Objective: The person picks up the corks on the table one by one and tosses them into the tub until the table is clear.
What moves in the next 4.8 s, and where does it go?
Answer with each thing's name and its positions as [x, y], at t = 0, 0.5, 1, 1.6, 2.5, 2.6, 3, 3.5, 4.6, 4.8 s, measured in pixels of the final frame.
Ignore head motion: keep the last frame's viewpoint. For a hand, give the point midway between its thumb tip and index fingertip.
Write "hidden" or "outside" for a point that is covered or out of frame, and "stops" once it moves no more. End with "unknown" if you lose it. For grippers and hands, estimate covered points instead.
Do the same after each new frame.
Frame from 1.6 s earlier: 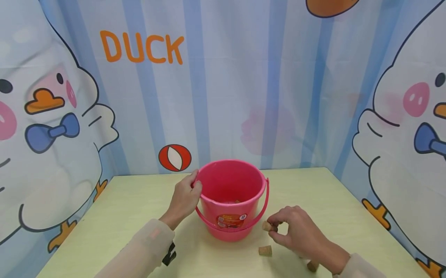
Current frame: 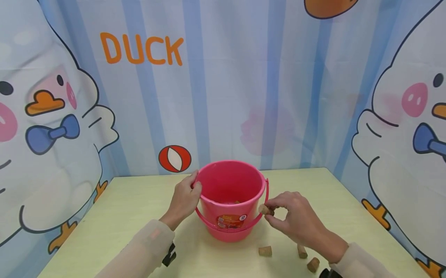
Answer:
tan cork: [265, 210] [263, 202] [259, 195] [254, 189] [250, 183] [250, 183] hidden hidden hidden hidden
right hand: [259, 208] [257, 200] [254, 195] [250, 190] [246, 186] [245, 186] [246, 184] [250, 183] [258, 193] [260, 197]

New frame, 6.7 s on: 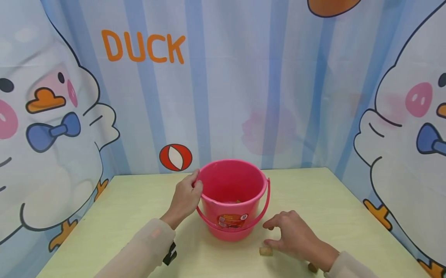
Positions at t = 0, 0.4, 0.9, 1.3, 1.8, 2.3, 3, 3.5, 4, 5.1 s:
tan cork: [266, 251] [266, 251] [266, 251] [266, 251] [266, 251] [266, 252] [265, 248] [265, 242] [265, 238] [266, 226]
right hand: [259, 229] [259, 233] [260, 236] [260, 240] [261, 242] [261, 245] [262, 241] [261, 237] [260, 233] [261, 223]

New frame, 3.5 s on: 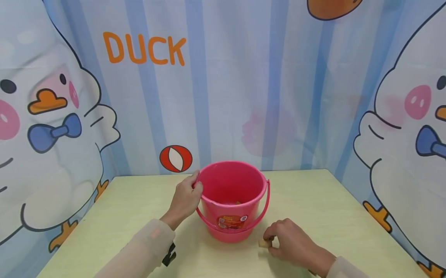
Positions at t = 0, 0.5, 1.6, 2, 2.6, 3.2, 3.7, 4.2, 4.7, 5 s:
tan cork: [265, 243] [264, 239] [266, 227] [266, 223] [265, 215] [265, 208] [263, 201] [259, 193] [255, 189] [252, 186]
right hand: [260, 238] [260, 234] [261, 224] [261, 219] [261, 211] [261, 204] [258, 198] [255, 193] [253, 189] [250, 186]

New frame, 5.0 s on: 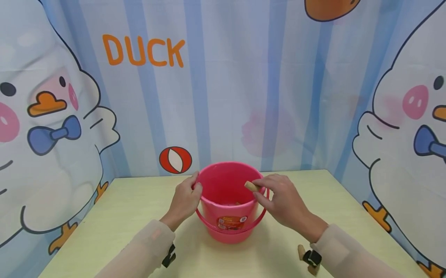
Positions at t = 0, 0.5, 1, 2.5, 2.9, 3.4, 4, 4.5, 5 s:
right hand: [249, 187] [245, 187] [242, 186] [255, 186] [258, 189] [264, 193] [266, 202] [269, 208] [272, 215]

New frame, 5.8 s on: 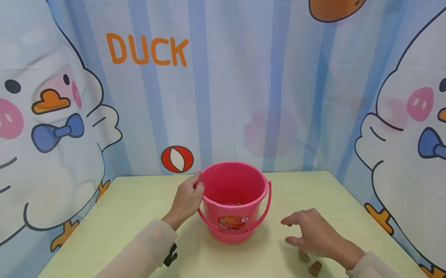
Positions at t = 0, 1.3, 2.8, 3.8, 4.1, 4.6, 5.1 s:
tan cork: [304, 255] [304, 255] [303, 249] [297, 239] [294, 234] [287, 226] [283, 218]
right hand: [278, 226] [292, 238] [296, 245] [289, 232] [286, 227] [280, 220] [275, 211]

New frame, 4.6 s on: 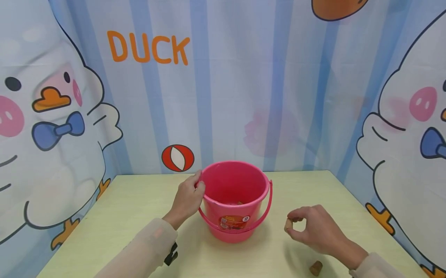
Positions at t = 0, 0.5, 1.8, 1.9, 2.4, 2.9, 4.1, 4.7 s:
tan cork: [289, 225] [285, 218] [273, 198] [272, 196] [267, 190] [261, 185] [253, 187] hidden
right hand: [281, 220] [276, 211] [269, 192] [268, 191] [262, 185] [257, 183] [249, 186] [252, 184]

